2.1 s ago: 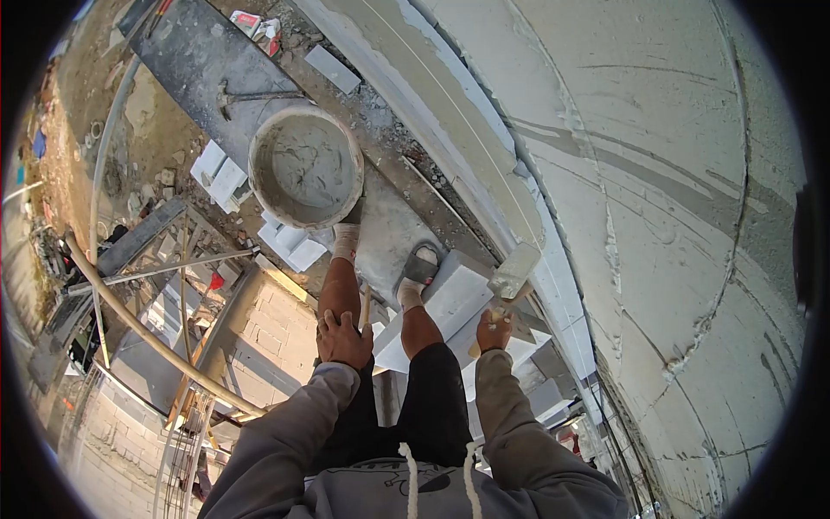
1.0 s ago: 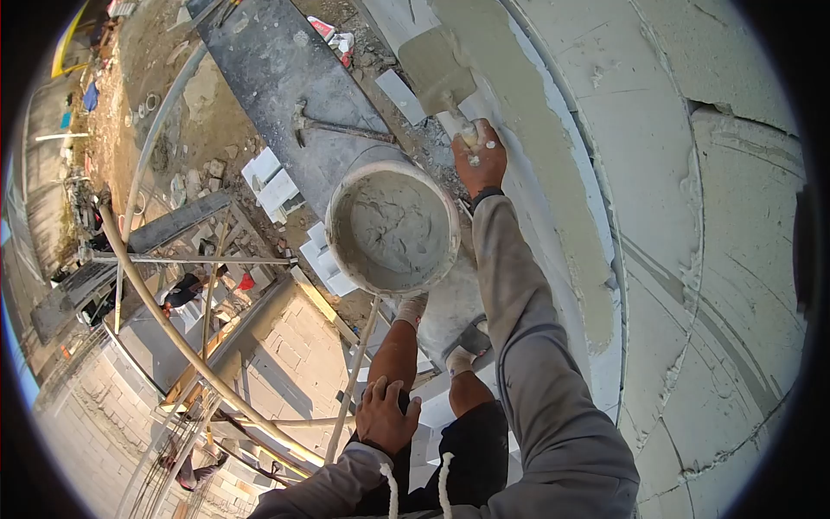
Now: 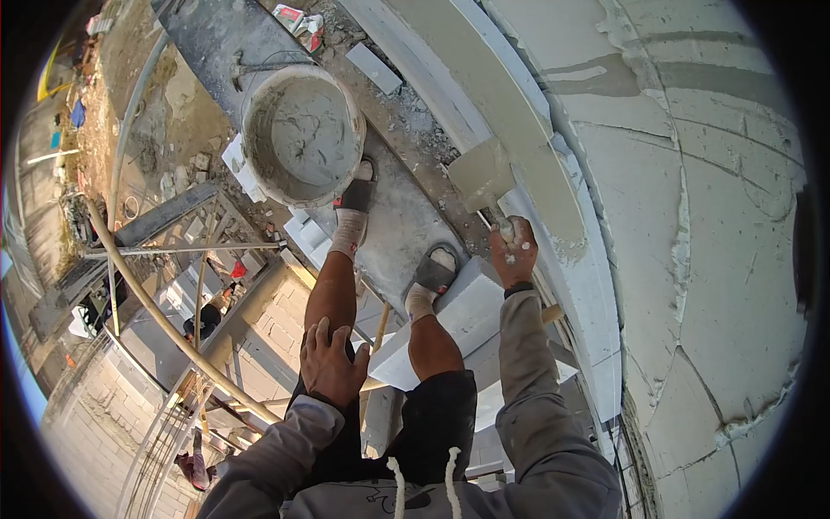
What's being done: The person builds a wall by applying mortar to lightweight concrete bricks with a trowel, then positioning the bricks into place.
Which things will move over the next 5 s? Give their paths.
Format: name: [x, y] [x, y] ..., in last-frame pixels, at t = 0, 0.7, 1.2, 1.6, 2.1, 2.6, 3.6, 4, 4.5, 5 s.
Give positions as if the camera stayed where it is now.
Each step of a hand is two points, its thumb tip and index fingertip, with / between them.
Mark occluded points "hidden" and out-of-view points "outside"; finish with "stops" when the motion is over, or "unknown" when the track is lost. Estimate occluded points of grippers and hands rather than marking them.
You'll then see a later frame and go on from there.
metal trowel with wooden handle: [486, 187] [539, 295] hidden hidden hidden hidden [294, 147] [331, 154] [291, 168] hidden
left hand: [363, 350]/[345, 328] [357, 348]/[339, 329] [280, 313]/[279, 291] [227, 290]/[239, 290] [254, 275]/[269, 275] [219, 240]/[237, 243] [318, 319]/[299, 299] [321, 323]/[303, 303] [336, 332]/[315, 311] [307, 321]/[297, 302]
right hand: [497, 226]/[507, 221] [546, 348]/[558, 337] unknown

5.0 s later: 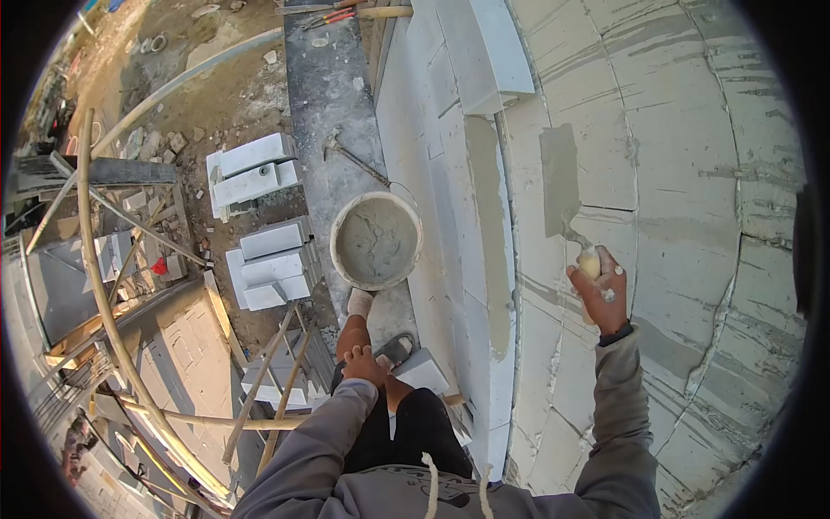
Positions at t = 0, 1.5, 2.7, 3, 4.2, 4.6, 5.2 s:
metal trowel with wooden handle: [564, 208] [537, 67] [516, 284] [520, 301] [513, 230] [513, 237] [509, 354]
left hand: [383, 361]/[366, 348] [389, 334]/[373, 327] [391, 371]/[377, 356] [389, 375]/[375, 361] stops
right hand: [574, 272]/[583, 267] [549, 62]/[558, 51] [489, 311]/[496, 306] [501, 319]/[505, 320] [482, 242]/[498, 237] [482, 254]/[495, 247] [482, 387]/[496, 382]

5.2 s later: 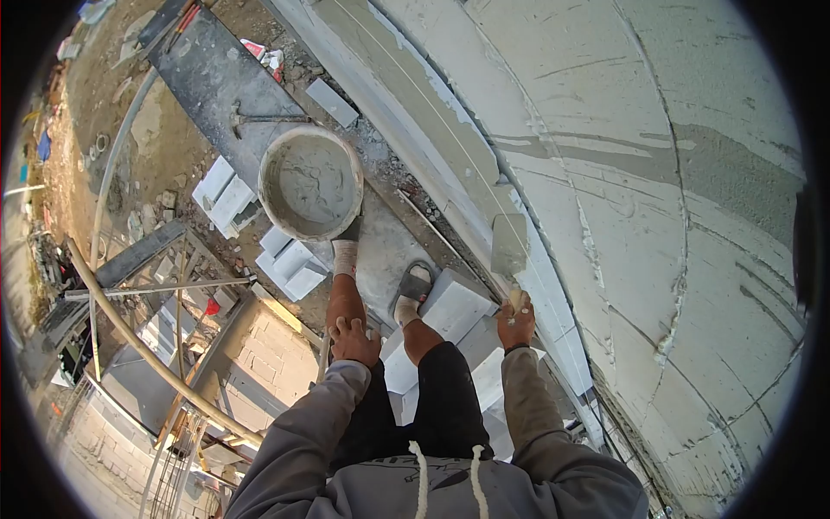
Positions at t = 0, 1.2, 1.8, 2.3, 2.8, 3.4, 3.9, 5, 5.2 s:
metal trowel with wooden handle: [510, 257] [323, 200] stops
light grey concrete brick: [445, 318] [445, 318] [445, 318] [416, 321] [424, 327] [436, 336] [444, 341] [560, 401] [567, 386]
left hand: [375, 334]/[357, 322] [314, 223]/[276, 205] [489, 330]/[483, 307] [474, 290]/[463, 282] [494, 302]/[480, 293] [463, 285]/[451, 274] [438, 280]/[422, 266] [232, 278]/[231, 271] [164, 282]/[175, 272]
right hand: [506, 305]/[523, 292] [497, 403]/[494, 403] [385, 388]/[375, 388] [385, 384]/[369, 379] [395, 385]/[383, 390] [420, 349]/[452, 352] [431, 360]/[465, 357] [545, 505]/[624, 466] [564, 495]/[647, 456]

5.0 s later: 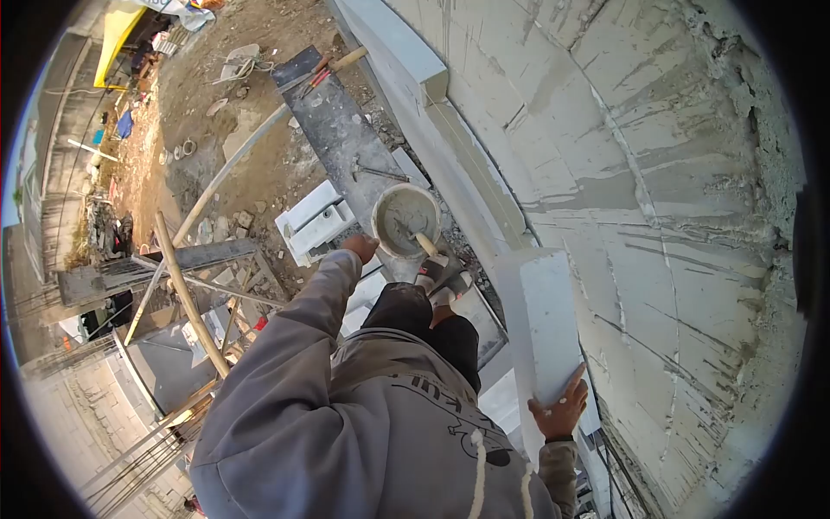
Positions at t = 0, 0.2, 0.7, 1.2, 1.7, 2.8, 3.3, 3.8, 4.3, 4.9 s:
light grey concrete brick: [545, 337] [543, 323] [537, 295] [516, 189] [480, 121] [466, 124] [464, 132] [463, 130] stops
left hand: [378, 242]/[372, 243] [349, 228]/[347, 230] [353, 257]/[347, 258] [406, 225]/[404, 229] [439, 165]/[451, 182] [458, 148]/[460, 159] [459, 153]/[455, 159] [454, 148]/[457, 158] stops
right hand: [535, 407]/[585, 369] [546, 386]/[591, 343] [551, 363]/[594, 314] [551, 272]/[587, 205] [510, 183]/[534, 128] [485, 162]/[501, 116] [476, 170]/[496, 132] stops

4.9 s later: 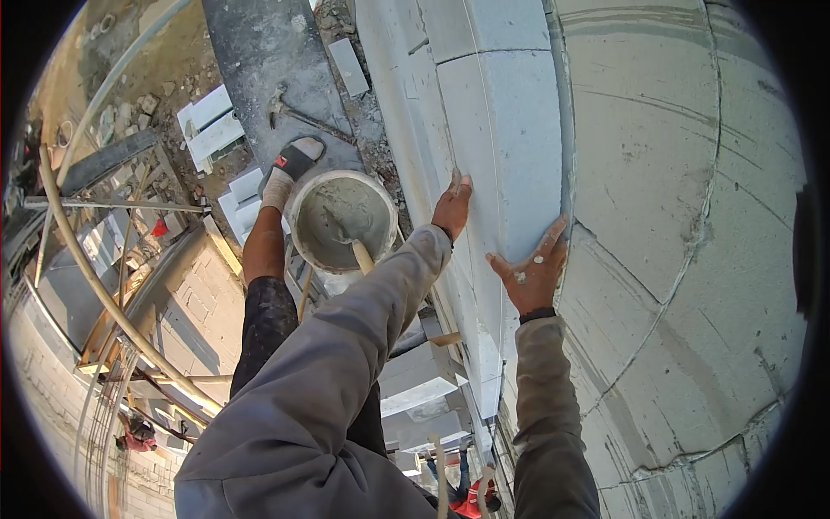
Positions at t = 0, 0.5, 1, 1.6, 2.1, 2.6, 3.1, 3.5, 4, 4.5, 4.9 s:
light grey concrete brick: [504, 162] [501, 165] [498, 191] [499, 186] [490, 165] [498, 206] stops
claw hammer: [307, 119] [307, 119] [307, 119] [307, 119] [307, 119] [307, 119] [293, 105] [362, 225] [449, 384] [466, 371] [475, 388]
left hand: [469, 177]/[456, 171] [468, 177]/[454, 171] [465, 177]/[455, 177] [459, 175]/[458, 174] [406, 144]/[394, 138] [228, 144]/[228, 145] [239, 117]/[239, 118] [483, 64]/[418, 43] [479, 64]/[438, 56] [473, 62]/[456, 54] [494, 73]/[459, 80]
right hand: [499, 259]/[569, 221] [527, 239]/[567, 217] [527, 239]/[563, 215] [526, 240]/[563, 215] [529, 239]/[567, 214] [321, 117]/[328, 108] [302, 119]/[309, 105] [347, 270]/[357, 262] [445, 382]/[437, 387] [471, 361]/[468, 371] [478, 375]/[475, 387]

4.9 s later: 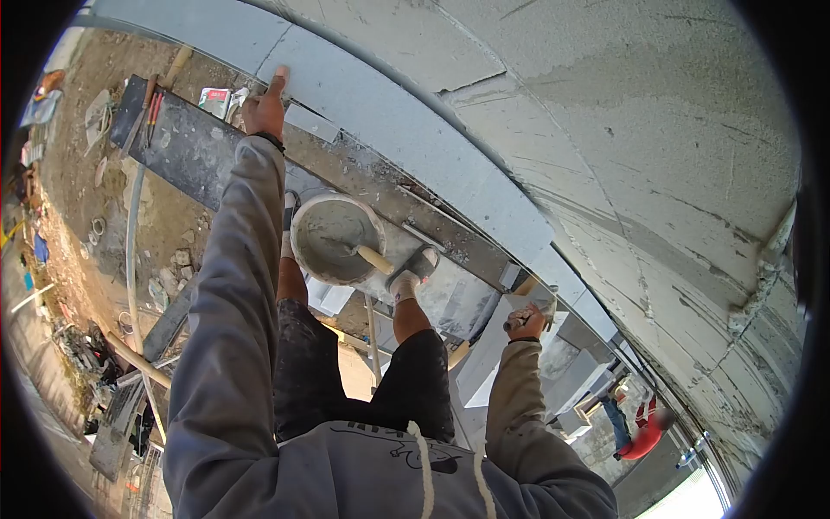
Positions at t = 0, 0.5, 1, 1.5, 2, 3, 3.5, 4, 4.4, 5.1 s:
claw hammer: [533, 314] [498, 331] [494, 235] [479, 224] [452, 183] [438, 320] [390, 423] [414, 406] [427, 423] [384, 404]
left hand: [281, 73]/[280, 95] [284, 76]/[276, 93] [285, 72]/[280, 91] [284, 74]/[281, 95] [286, 72]/[271, 90] [287, 74]/[277, 98] [259, 134]/[243, 134] unknown
right hand: [528, 299]/[530, 313] [491, 366]/[498, 368] [481, 267]/[490, 274] [470, 251]/[477, 259] [434, 221]/[450, 221] [431, 362]/[445, 357] [368, 442]/[375, 443] [393, 428]/[398, 430] [410, 444]/[411, 442] [354, 424]/[362, 421]

